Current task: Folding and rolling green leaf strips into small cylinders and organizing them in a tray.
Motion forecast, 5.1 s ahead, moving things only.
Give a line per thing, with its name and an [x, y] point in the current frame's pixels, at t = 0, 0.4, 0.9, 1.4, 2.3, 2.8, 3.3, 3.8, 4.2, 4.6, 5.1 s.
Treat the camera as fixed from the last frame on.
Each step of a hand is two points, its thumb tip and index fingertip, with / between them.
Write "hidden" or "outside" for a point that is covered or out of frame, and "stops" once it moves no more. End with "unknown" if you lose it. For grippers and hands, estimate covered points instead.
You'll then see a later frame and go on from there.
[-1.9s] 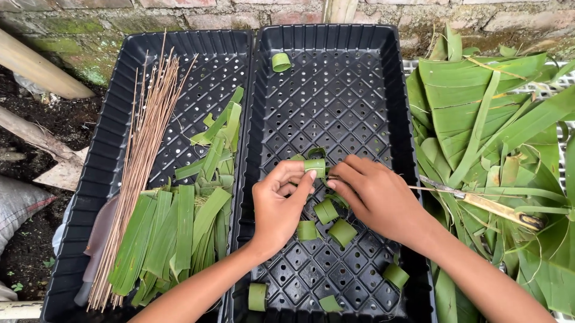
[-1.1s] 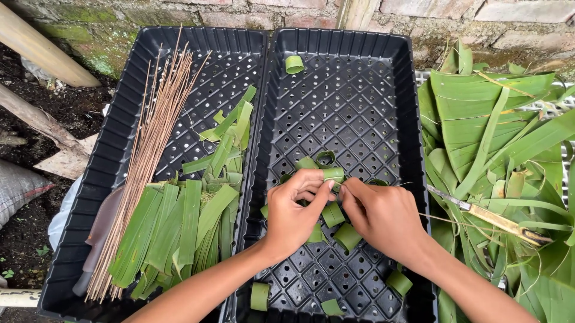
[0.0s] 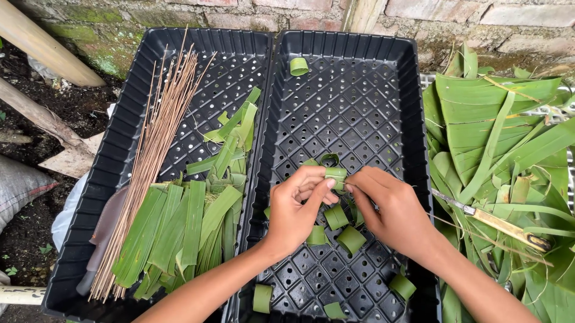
thin wooden stick: [440, 220] [434, 203] [430, 202] [429, 205] [433, 209] [430, 217] [437, 205] [445, 209] [446, 217] [441, 205] [435, 203]
left hand: [328, 184]/[333, 177] [328, 179]/[337, 174] [325, 182]/[338, 186] [326, 184]/[341, 185] [335, 191]/[343, 185] [338, 194]/[346, 192] [328, 187]/[319, 197] [331, 193]/[317, 203] [324, 181]/[327, 187] [335, 192]/[331, 168] [317, 183]/[321, 167]
right hand: [353, 183]/[346, 195] [356, 181]/[347, 190] [352, 186]/[344, 201] [352, 184]/[344, 200] [354, 186]/[350, 204] [351, 193]/[351, 204] [357, 195]/[359, 201] [365, 198]/[355, 200] [362, 191]/[358, 199] [346, 207]/[345, 180] [357, 191]/[360, 204]

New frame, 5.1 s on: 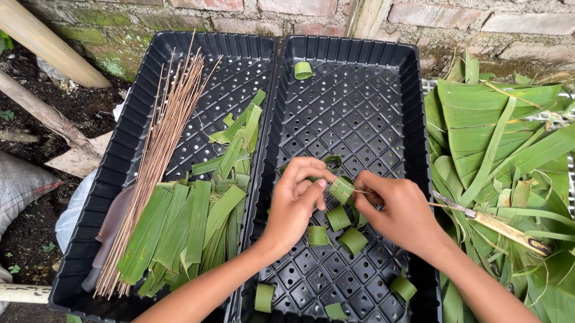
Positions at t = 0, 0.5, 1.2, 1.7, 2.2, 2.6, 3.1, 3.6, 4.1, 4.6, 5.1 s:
green leaf ring: [341, 189] [364, 212] hidden hidden hidden hidden hidden hidden hidden hidden hidden
green leaf strip: hidden hidden hidden hidden [198, 225] [194, 221] [144, 207] [227, 205] [347, 216] [339, 208] [333, 209]
thin wooden stick: [436, 205] [439, 207] [349, 202] hidden hidden hidden hidden [345, 219] [453, 207] [443, 205] [433, 205]
left hand: [320, 184]/[324, 168] [273, 198]/[281, 188] [141, 273]/[119, 247] [162, 254]/[154, 241] [183, 250]/[168, 244] [176, 264]/[167, 238] [140, 240]/[140, 239] [234, 227]/[240, 195] [342, 235]/[352, 227] [337, 214]/[335, 217] [320, 201]/[338, 199]
right hand: [359, 192]/[362, 205] [352, 214]/[348, 198] [334, 212]/[329, 191] [224, 222]/[218, 210] [198, 200]/[199, 186] [196, 192]/[197, 185] [176, 196]/[174, 184] [244, 174]/[238, 171] [355, 208]/[352, 206] [370, 204]/[348, 200] [338, 214]/[330, 195]

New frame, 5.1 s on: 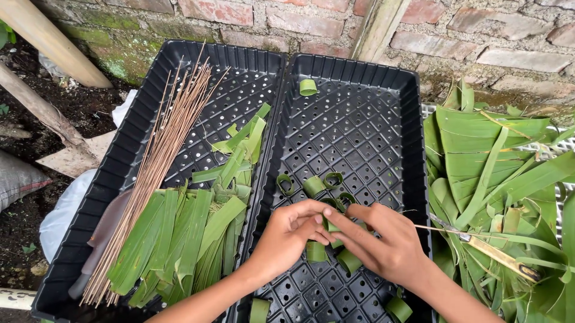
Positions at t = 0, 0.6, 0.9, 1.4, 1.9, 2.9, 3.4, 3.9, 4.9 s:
green leaf strip: [333, 226] [322, 213] [325, 219] [335, 214] [345, 208] [322, 190] [321, 189] [325, 191] [334, 193]
thin wooden stick: [431, 228] [429, 228] [428, 227] [431, 227] [436, 229] [360, 248] [378, 272] [397, 238] [429, 232]
green leaf ring: [347, 200] [347, 200] [347, 200] [347, 200] hidden hidden hidden [379, 208] hidden
left hand: [320, 216]/[338, 216] [323, 216]/[330, 204] [331, 222]/[331, 208] [332, 217]/[330, 202] [342, 223]/[347, 209] [322, 195]/[327, 190] [321, 194]/[326, 189] [324, 198]/[329, 193] [335, 207]/[336, 195]
right hand: [338, 231]/[332, 212] [336, 236]/[339, 200] [336, 235]/[338, 222] [339, 228]/[339, 222] [352, 210]/[348, 217] [352, 232]/[349, 222] [358, 253]/[358, 237] [371, 257]/[379, 259] [350, 209]/[351, 215]

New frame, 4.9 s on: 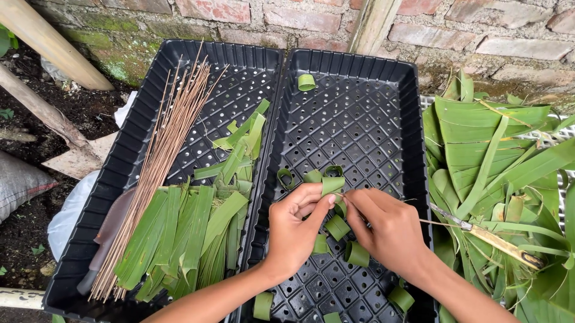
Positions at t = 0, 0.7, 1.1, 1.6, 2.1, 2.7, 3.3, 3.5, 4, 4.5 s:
green leaf strip: [332, 186] [334, 188] [332, 193] [332, 202] [335, 204] [337, 197] [342, 199] [334, 192] [339, 203] [338, 195]
thin wooden stick: [427, 222] [430, 219] [424, 214] [422, 220] [424, 224] [427, 216] [429, 221] [435, 218] [448, 215] [436, 228]
left hand: [334, 200]/[334, 188] [326, 199]/[329, 184] [325, 194]/[328, 197] [326, 194]/[338, 200] [330, 198]/[336, 208] [337, 207]/[336, 211] [343, 213]/[342, 221] [331, 201]/[339, 202] [335, 207]/[329, 217] [337, 205]/[344, 205]
right hand: [349, 201]/[349, 208] [353, 199]/[348, 200] [346, 204]/[343, 207] [345, 210]/[342, 215] [345, 210]/[346, 221] [350, 205]/[349, 212] [354, 205]/[365, 223] [378, 202]/[356, 208] [356, 216]/[376, 223] [359, 214]/[355, 220]

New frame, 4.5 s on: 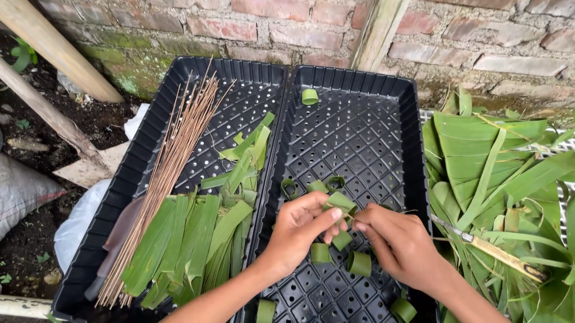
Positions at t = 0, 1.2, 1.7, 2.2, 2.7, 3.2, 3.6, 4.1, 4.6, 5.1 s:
green leaf ring: [386, 253] [386, 253] [386, 253] [387, 234] [388, 234] [368, 256] [340, 197] [346, 142] [326, 120] [326, 120]
green leaf strip: [341, 205] [304, 250] [296, 252] [296, 252] [308, 220] [311, 204] [308, 170] hidden hidden hidden
thin wooden stick: [437, 239] [405, 205] [433, 219] stops
green leaf ring: [266, 311] [266, 311] [275, 298] [283, 286] [304, 241] [304, 219] hidden hidden hidden hidden
green leaf ring: [359, 264] [359, 264] [359, 264] [343, 243] [353, 214] [355, 213] [340, 170] [341, 121] [347, 104] [347, 104]
green leaf ring: [321, 253] [321, 253] [321, 253] [321, 253] [325, 212] [333, 200] [323, 159] [325, 114] [332, 103] [332, 103]
green leaf ring: [341, 240] [341, 240] [341, 240] [330, 225] [335, 198] [339, 185] [333, 150] [335, 106] [338, 93] [338, 93]
green leaf ring: [347, 217] [347, 217] [347, 217] [347, 217] [358, 193] [360, 188] [350, 158] [362, 118] [367, 104] [367, 104]
green leaf ring: [384, 212] [384, 212] [384, 212] [384, 212] [384, 212] [384, 212] [382, 187] [383, 187] [383, 187] [380, 157]
green leaf ring: [335, 183] [335, 183] [335, 183] [335, 183] [335, 183] [335, 183] [347, 140] [353, 106] [357, 95] [357, 95]
green leaf ring: [317, 188] [317, 188] [317, 188] [317, 188] [306, 179] [305, 166] [300, 139] [306, 98] [308, 92] [308, 92]
green leaf ring: [289, 188] [289, 188] [289, 188] [289, 188] [289, 188] [292, 177] [293, 151] [302, 109] [303, 103] [303, 103]
green leaf ring: hidden [329, 208] [329, 208] [329, 208] [322, 186] [322, 174] [318, 143] [321, 98] [324, 87] [324, 87]
green leaf ring: hidden [312, 218] [312, 218] [312, 218] [311, 199] [314, 182] [309, 152] [316, 105] [320, 97] [320, 97]
green leaf ring: hidden [296, 223] [296, 223] [296, 223] [296, 207] [300, 193] [300, 162] [310, 116] [313, 109] [313, 109]
green leaf ring: [282, 230] [282, 230] [282, 230] [282, 230] [284, 220] [286, 203] [291, 173] [300, 124] [303, 117] [303, 117]
left hand: [340, 214]/[346, 215] [301, 248]/[301, 241] outside/[284, 301] [282, 310]/[294, 298] [285, 262]/[310, 245] [287, 246]/[327, 219] [300, 198]/[321, 183] [321, 152]/[330, 138] [326, 153]/[345, 139] [365, 159]/[364, 148]
right hand: [362, 223]/[357, 230] [403, 213]/[407, 203] outside/[393, 306] [367, 276]/[360, 261] [355, 257]/[326, 246] [377, 262]/[363, 242] [347, 207]/[340, 189] [349, 151]/[348, 138] [373, 163]/[378, 148] [387, 168]/[385, 157]

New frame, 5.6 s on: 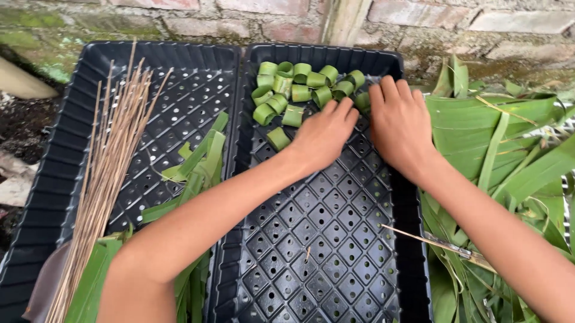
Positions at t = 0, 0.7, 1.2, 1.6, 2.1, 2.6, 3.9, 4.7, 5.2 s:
green leaf strip: hidden hidden [177, 271] [136, 291] [118, 298] outside [314, 270] [330, 269] [335, 263]
left hand: [345, 128]/[349, 117] [186, 266]/[197, 243] [141, 318]/[149, 282] outside/[137, 291] outside/[130, 319] outside [309, 262]/[324, 246] [308, 281]/[312, 245] [325, 302]/[331, 278]
right hand: [378, 110]/[378, 98] [276, 215]/[266, 202] [202, 260]/[176, 248] [148, 273]/[155, 267] [115, 264]/[112, 256] outside [324, 306]/[338, 273] [340, 280]/[337, 273] [344, 273]/[341, 267]

